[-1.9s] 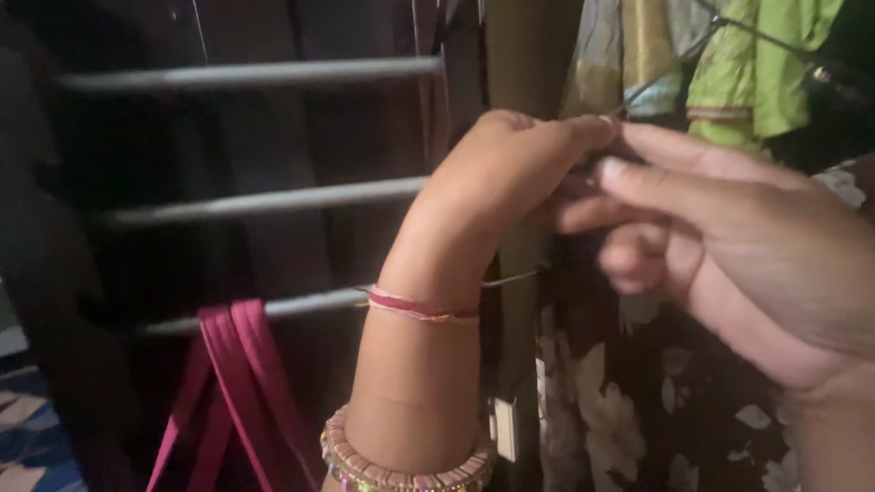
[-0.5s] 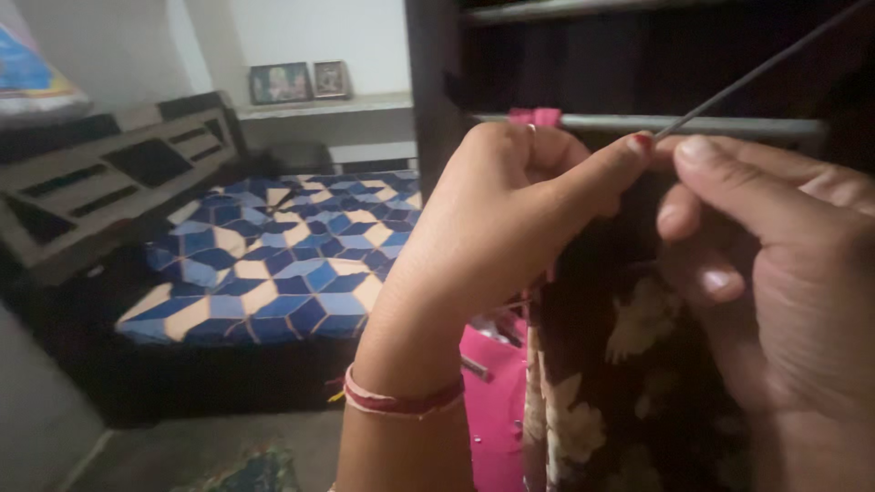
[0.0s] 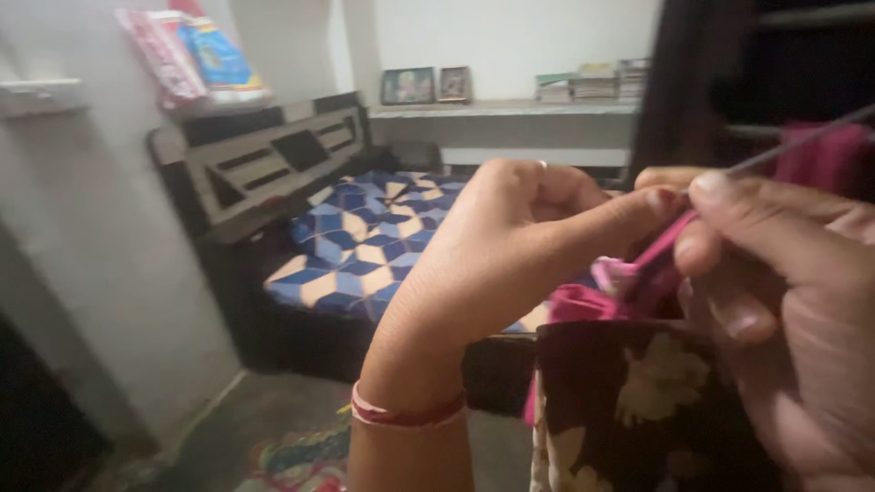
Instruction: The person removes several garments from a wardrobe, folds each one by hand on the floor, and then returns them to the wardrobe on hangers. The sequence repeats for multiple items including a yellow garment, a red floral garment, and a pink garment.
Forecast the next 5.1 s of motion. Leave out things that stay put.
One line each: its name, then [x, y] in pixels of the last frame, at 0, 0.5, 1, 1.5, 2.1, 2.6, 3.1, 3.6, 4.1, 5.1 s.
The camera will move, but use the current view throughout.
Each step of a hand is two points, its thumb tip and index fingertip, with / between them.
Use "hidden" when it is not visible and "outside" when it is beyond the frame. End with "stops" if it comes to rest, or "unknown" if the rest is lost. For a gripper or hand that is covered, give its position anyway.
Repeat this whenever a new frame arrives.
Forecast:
brown floral garment: [643, 410] [482, 439] outside outside outside outside outside outside outside outside
metal wire hanger: [793, 148] [571, 187] [398, 251] [221, 322] [113, 379] [118, 416] [157, 484] outside outside outside
left hand: [656, 200]/[613, 257] [436, 269]/[417, 317] [277, 351]/[285, 392] [114, 414]/[121, 490] [34, 482]/outside [69, 482]/outside outside outside outside outside
right hand: [720, 195]/[672, 202] [495, 242]/[474, 263] [351, 311]/[339, 327] [254, 317]/[235, 321] [140, 383]/[127, 398] [128, 439]/[124, 456] [180, 453]/[182, 471] [227, 489]/outside [247, 491]/outside [198, 489]/outside

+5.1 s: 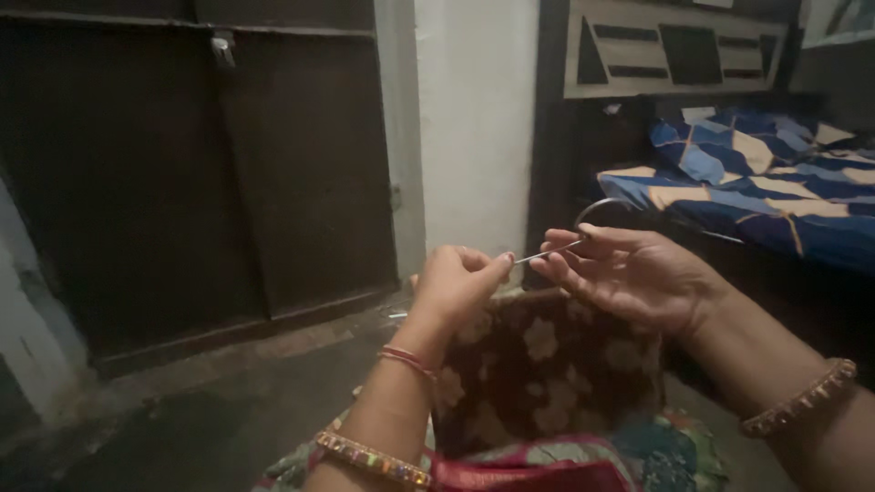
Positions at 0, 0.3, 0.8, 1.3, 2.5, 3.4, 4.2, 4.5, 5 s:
brown floral garment: [547, 369] [583, 369] outside outside outside outside hidden hidden hidden
metal wire hanger: [563, 249] [581, 375] outside outside outside hidden hidden hidden hidden
left hand: [511, 261]/[503, 288] [535, 412]/[531, 418] outside outside [631, 415]/[627, 405] outside/[637, 38] unknown
right hand: [589, 229]/[556, 243] [603, 366]/[580, 370] outside outside [639, 419]/[637, 415] [665, 72]/[650, 76] unknown

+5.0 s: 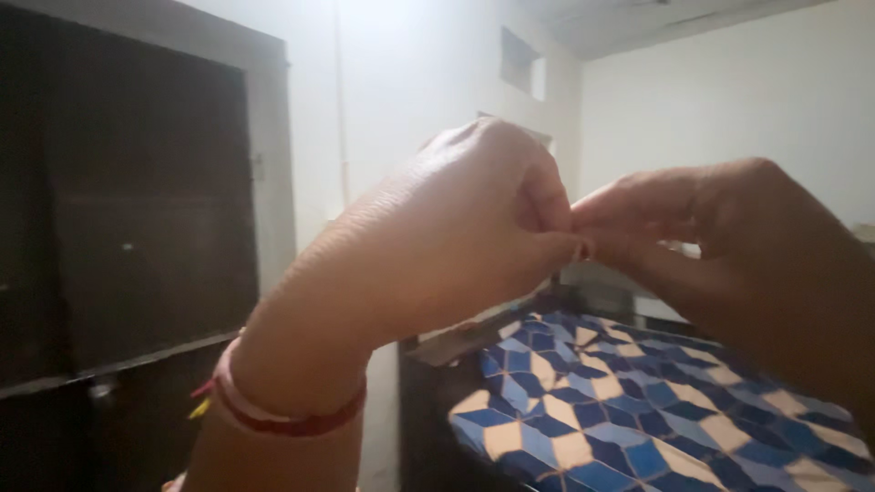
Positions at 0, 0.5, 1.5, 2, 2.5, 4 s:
left hand: [588, 245]/[564, 258] [747, 214]/[702, 201] outside unknown
right hand: [598, 246]/[580, 246] [741, 230]/[712, 219] outside outside unknown

